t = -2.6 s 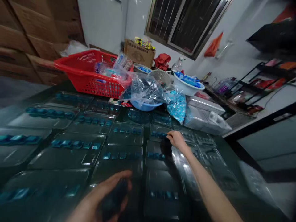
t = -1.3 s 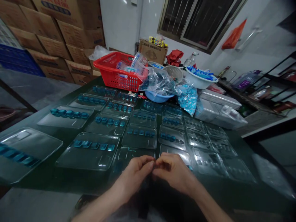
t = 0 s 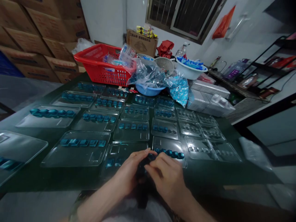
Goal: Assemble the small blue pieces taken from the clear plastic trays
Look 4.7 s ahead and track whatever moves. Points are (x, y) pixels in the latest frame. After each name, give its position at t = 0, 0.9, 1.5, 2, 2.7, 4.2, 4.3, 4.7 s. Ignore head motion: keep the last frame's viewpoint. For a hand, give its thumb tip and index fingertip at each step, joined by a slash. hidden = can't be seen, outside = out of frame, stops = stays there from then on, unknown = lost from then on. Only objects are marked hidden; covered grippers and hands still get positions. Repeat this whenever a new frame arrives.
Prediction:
handful of small blue pieces: (143, 168) (142, 173) (143, 175) (143, 177) hidden hidden hidden (140, 169)
left hand: (148, 152)/(149, 153) (151, 155)/(159, 158) (153, 158)/(159, 169) (152, 160)/(158, 172) (153, 165)/(158, 169) (154, 160)/(158, 156) (153, 159)/(157, 164) (150, 152)/(152, 159)
right hand: (151, 165)/(152, 171) (157, 162)/(154, 165) (157, 166)/(158, 170) (157, 168)/(157, 172) (158, 165)/(157, 168) (161, 161)/(160, 164) (161, 159)/(159, 163) (154, 164)/(152, 152)

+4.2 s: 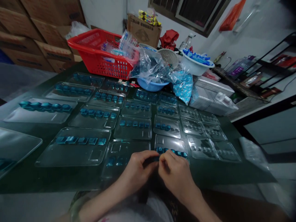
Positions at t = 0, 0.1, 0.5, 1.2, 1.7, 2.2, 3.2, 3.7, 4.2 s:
handful of small blue pieces: hidden hidden (143, 171) (145, 174) (147, 173) (146, 175) (146, 177) (146, 179) (140, 172)
small translucent blue piece: (156, 158) (156, 158) (154, 157) (157, 159) (157, 162) (161, 158) (166, 159) (162, 156) (155, 152)
left hand: (158, 161)/(162, 157) (157, 160)/(161, 166) (154, 153)/(156, 160) (154, 158)/(154, 161) (157, 156)/(158, 168) (158, 153)/(157, 166) (158, 159)/(162, 160) (160, 161)/(164, 168) (152, 154)/(153, 159)
right hand: (165, 161)/(163, 165) (165, 160)/(163, 165) (158, 165)/(156, 153) (161, 165)/(158, 157) (161, 169)/(160, 163) (165, 166)/(166, 161) (170, 161)/(167, 155) (165, 160)/(163, 153) (160, 160)/(160, 147)

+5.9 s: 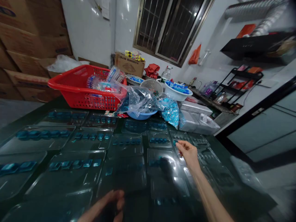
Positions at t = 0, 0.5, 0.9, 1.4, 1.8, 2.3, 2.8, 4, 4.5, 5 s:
small translucent blue piece: (175, 142) (170, 138) (168, 140) (169, 143) stops
small translucent blue piece: hidden hidden hidden hidden hidden hidden outside (149, 211) (149, 216) (157, 216)
right hand: (177, 143)/(177, 142) (170, 138)/(171, 139) (167, 140)/(169, 140) (163, 159)/(161, 156) (157, 166)/(157, 170) (159, 167)/(158, 169) outside (153, 217)/(150, 204) (154, 221)/(147, 206) (160, 218)/(156, 203)

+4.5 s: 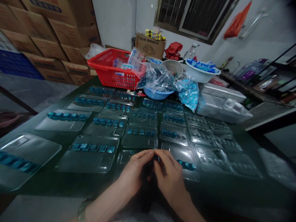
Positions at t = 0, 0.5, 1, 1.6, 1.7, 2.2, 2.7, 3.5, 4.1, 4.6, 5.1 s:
handful of small blue pieces: (148, 169) (149, 175) (147, 170) (146, 167) (147, 166) (145, 166) (145, 166) (143, 162) (142, 162) (141, 161) (144, 159)
small translucent blue piece: (155, 155) (161, 156) (158, 155) (157, 157) (158, 157) (158, 159) (184, 135) (178, 135) stops
left hand: (154, 153)/(157, 152) (156, 156)/(158, 165) (152, 155)/(154, 161) (152, 152)/(154, 157) (152, 152)/(153, 156) (151, 152)/(152, 156) (151, 151)/(151, 156) (148, 148)/(148, 153) (147, 151)/(148, 150) (148, 151)/(150, 151) (146, 151)/(147, 151)
right hand: (159, 162)/(155, 151) (164, 161)/(162, 151) (164, 161)/(161, 152) (163, 162)/(159, 155) (162, 163)/(159, 158) (162, 164)/(160, 159) (185, 137)/(184, 134) (180, 135)/(179, 136) (167, 150)/(164, 146) (144, 170)/(141, 162) (154, 161)/(151, 154)

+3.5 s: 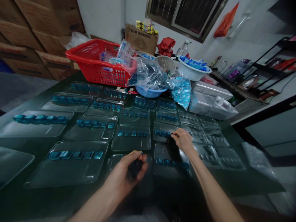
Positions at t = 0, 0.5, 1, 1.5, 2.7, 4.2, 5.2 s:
handful of small blue pieces: (135, 169) (134, 168) (133, 168) (137, 165) (133, 163) (141, 187) (137, 179)
small translucent blue piece: hidden hidden (136, 162) (142, 162) (149, 159) (152, 166) (178, 135)
left hand: (140, 153)/(140, 158) (140, 155)/(141, 155) (140, 155)/(143, 155) (138, 156)/(139, 155) (144, 159)/(142, 157) (151, 164)/(150, 173) (146, 159)/(150, 163)
right hand: (174, 135)/(173, 136) (161, 154)/(157, 149) (136, 178)/(132, 169) (147, 167)/(143, 160) (156, 160)/(154, 155) (157, 166)/(156, 163) (179, 135)/(178, 133)

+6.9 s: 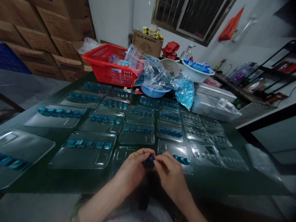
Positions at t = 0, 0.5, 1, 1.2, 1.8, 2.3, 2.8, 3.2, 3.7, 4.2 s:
small translucent blue piece: (152, 159) (151, 162) (152, 165) (153, 162) (167, 161) (156, 159) (164, 162) (174, 159) (168, 168) (173, 208)
left hand: (150, 154)/(152, 152) (151, 155)/(153, 153) (153, 158)/(154, 156) (153, 155)/(155, 156) (162, 164)/(160, 163) (156, 160)/(158, 160) (159, 169)/(159, 168) (162, 177)/(163, 177) (166, 175)/(163, 181) (172, 177)/(170, 184)
right hand: (158, 162)/(154, 161) (154, 172)/(152, 161) (155, 171)/(153, 167) (158, 169)/(156, 166) (170, 165)/(169, 166) (159, 164)/(157, 162) (169, 161)/(167, 164) (177, 159)/(175, 160) (172, 166)/(171, 171) outside

